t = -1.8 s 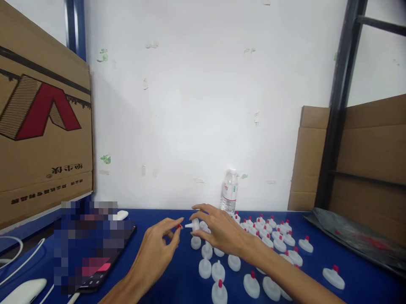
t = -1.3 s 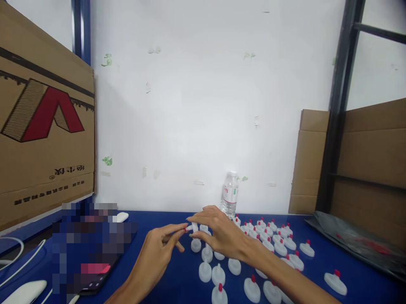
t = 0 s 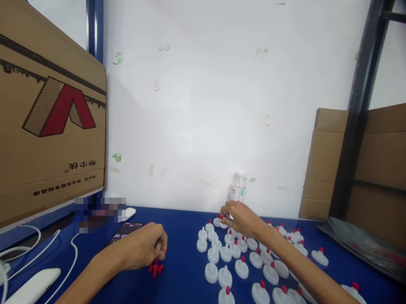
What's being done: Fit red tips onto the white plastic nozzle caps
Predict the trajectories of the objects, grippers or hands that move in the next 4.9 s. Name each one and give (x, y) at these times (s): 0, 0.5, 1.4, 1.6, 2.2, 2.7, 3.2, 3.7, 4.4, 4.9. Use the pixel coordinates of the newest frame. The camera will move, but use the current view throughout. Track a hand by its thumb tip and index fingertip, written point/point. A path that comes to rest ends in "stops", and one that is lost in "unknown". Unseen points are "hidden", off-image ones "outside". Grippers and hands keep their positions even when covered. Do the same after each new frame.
white nozzle cap: (216, 244) (216, 244) (223, 236) (216, 240) (213, 248) (210, 252) (227, 240) (220, 243) stops
small red tip: hidden (155, 275) (175, 236) (190, 231) (205, 247) (211, 243) (216, 239) (221, 236) stops
left hand: (163, 255)/(162, 261) (159, 265)/(159, 274) (178, 240)/(178, 248) (190, 231)/(193, 233) (205, 246)/(212, 250) (202, 246)/(202, 267) (195, 278)/(187, 287) (197, 259)/(192, 266) (198, 252)/(195, 252) (198, 248)/(203, 250)
right hand: (221, 220)/(222, 219) (217, 216)/(218, 222) (221, 242)/(218, 234) (219, 249)/(208, 232) (217, 258)/(204, 230) (231, 265)/(204, 236) (226, 233)/(216, 230) (227, 234)/(217, 228) (227, 238)/(227, 234) (226, 252)/(227, 243)

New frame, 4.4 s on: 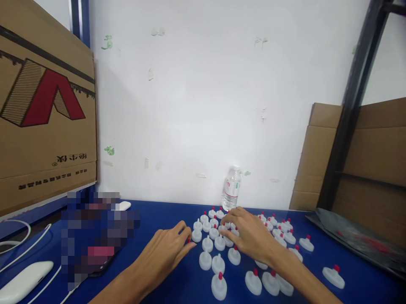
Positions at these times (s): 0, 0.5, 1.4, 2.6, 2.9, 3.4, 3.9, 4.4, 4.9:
white nozzle cap: (219, 243) (219, 235) (210, 239) (208, 240) (226, 224) (222, 241) (219, 245) stops
white nozzle cap: (207, 244) (207, 244) (207, 244) (207, 244) (207, 244) (207, 244) (207, 244) (207, 244) (212, 236)
small red tip: (188, 240) (194, 236) (202, 238) (216, 226) (219, 223) hidden hidden hidden hidden
left hand: (192, 241)/(189, 242) (192, 238)/(197, 240) (199, 243)/(211, 239) (200, 236)/(197, 251) (172, 220)/(172, 228) (157, 232)/(146, 243) (152, 241)/(145, 251) (155, 237)/(148, 251) (170, 230)/(162, 241)
right hand: (221, 228)/(221, 224) (219, 241)/(220, 232) (210, 246)/(207, 234) (207, 247)/(197, 234) (222, 225)/(216, 224) (220, 235)/(222, 238) (218, 235)/(216, 238) (210, 246)/(213, 259) (211, 243)/(206, 237)

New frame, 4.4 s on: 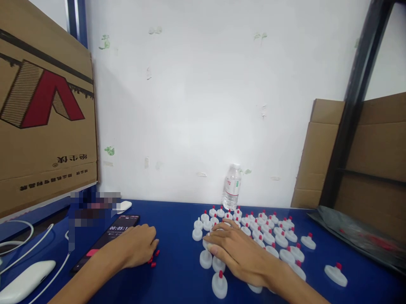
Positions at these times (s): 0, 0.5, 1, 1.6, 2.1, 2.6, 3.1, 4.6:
white nozzle cap: (207, 242) (213, 235) (209, 236) (206, 238) (206, 238) (211, 234) (207, 238) (207, 238)
white nozzle cap: (218, 264) (218, 264) (218, 264) (218, 264) (218, 264) (218, 264) (218, 264) (209, 237)
small red tip: hidden hidden (192, 231) (197, 238) (203, 231) (209, 223) (208, 230) (208, 230)
small red tip: hidden hidden hidden hidden hidden hidden (179, 239) (202, 235)
left hand: (156, 236)/(149, 250) (170, 229)/(163, 240) (190, 233)/(197, 232) (196, 237)/(197, 250) (196, 236)/(195, 253) (180, 240)/(171, 248) (178, 239)/(176, 249) (196, 241)/(208, 235)
right hand: (211, 245)/(214, 258) (212, 242)/(207, 236) (210, 247)/(200, 231) (216, 246)/(204, 241) (223, 248)/(205, 250) (217, 239)/(204, 232) (220, 241)/(216, 241) (209, 247)/(203, 231)

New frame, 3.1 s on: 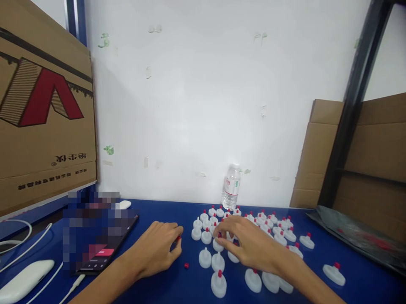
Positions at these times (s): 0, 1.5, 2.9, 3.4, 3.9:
white nozzle cap: (218, 263) (209, 237) (214, 227) (218, 245) hidden
small red tip: (178, 239) (202, 235) hidden (221, 237) hidden
left hand: (178, 239)/(175, 248) (195, 240)/(208, 235) (195, 246)/(200, 242) (184, 261)/(186, 266) (191, 246)/(198, 253)
right hand: (219, 241)/(215, 240) (208, 246)/(202, 231) (221, 233)/(207, 224) (224, 238)/(223, 238) (217, 261)/(208, 261)

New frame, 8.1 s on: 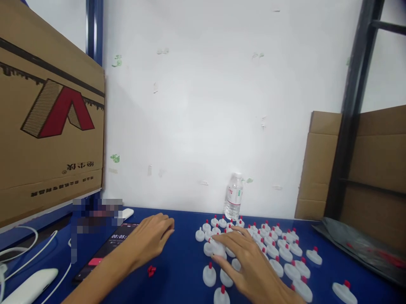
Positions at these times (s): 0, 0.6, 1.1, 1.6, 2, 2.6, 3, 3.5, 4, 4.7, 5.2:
white nozzle cap: (218, 247) (216, 258) (213, 260) (212, 256) (213, 256) (190, 255) (193, 259) stops
white nozzle cap: (209, 236) (209, 236) (209, 236) (209, 236) (209, 236) (209, 236) (212, 237) (216, 237) (207, 249) (207, 251) (215, 232)
small red tip: hidden (162, 268) (182, 260) (203, 252) (200, 251) (196, 250) stops
small red tip: hidden hidden hidden hidden hidden hidden (163, 267) (177, 251) (191, 236) (199, 248) (208, 228)
left hand: (174, 230)/(173, 238) (158, 277)/(159, 272) (188, 243)/(186, 249) (205, 252)/(205, 254) (203, 253)/(202, 272) (191, 248)/(190, 254) (173, 247)/(171, 253) (170, 268)/(168, 270) (192, 236)/(192, 240) (201, 241)/(201, 260) (193, 230)/(202, 228)
right hand: (216, 258)/(209, 242) (214, 267)/(205, 251) (213, 271)/(208, 253) (210, 269)/(206, 250) (213, 267)/(208, 249) (215, 239)/(208, 229) (205, 236)/(208, 245) (216, 239)/(208, 231) (208, 259)/(196, 238) (210, 257)/(198, 244) (219, 240)/(210, 239)

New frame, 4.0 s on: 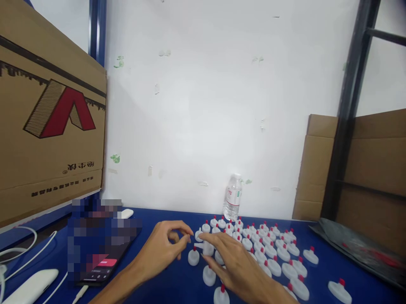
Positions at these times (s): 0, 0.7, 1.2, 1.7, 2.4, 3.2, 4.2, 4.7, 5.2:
white nozzle cap: (207, 247) (207, 250) (215, 231) hidden hidden hidden hidden hidden hidden
white nozzle cap: (199, 236) (199, 236) (199, 236) (198, 234) (196, 233) (213, 239) (205, 237) (206, 241) (187, 246)
small red tip: (191, 236) (199, 247) (208, 228) hidden hidden hidden hidden hidden hidden
small red tip: hidden hidden hidden (166, 264) (166, 264) hidden (200, 235) hidden hidden
left hand: (193, 235)/(192, 239) (201, 240)/(201, 259) (193, 229)/(202, 227) (202, 227)/(198, 224) (195, 230)/(195, 234) (170, 264)/(164, 271) (202, 239)/(206, 244) (203, 234)/(199, 254) (187, 235)/(186, 243)
right hand: (208, 258)/(197, 237) (210, 255)/(199, 243) (219, 239)/(210, 238) (214, 224)/(204, 223) (206, 233)/(201, 221) (211, 242)/(203, 229) (211, 246)/(199, 228) (207, 251)/(199, 230) (255, 205)/(251, 207)

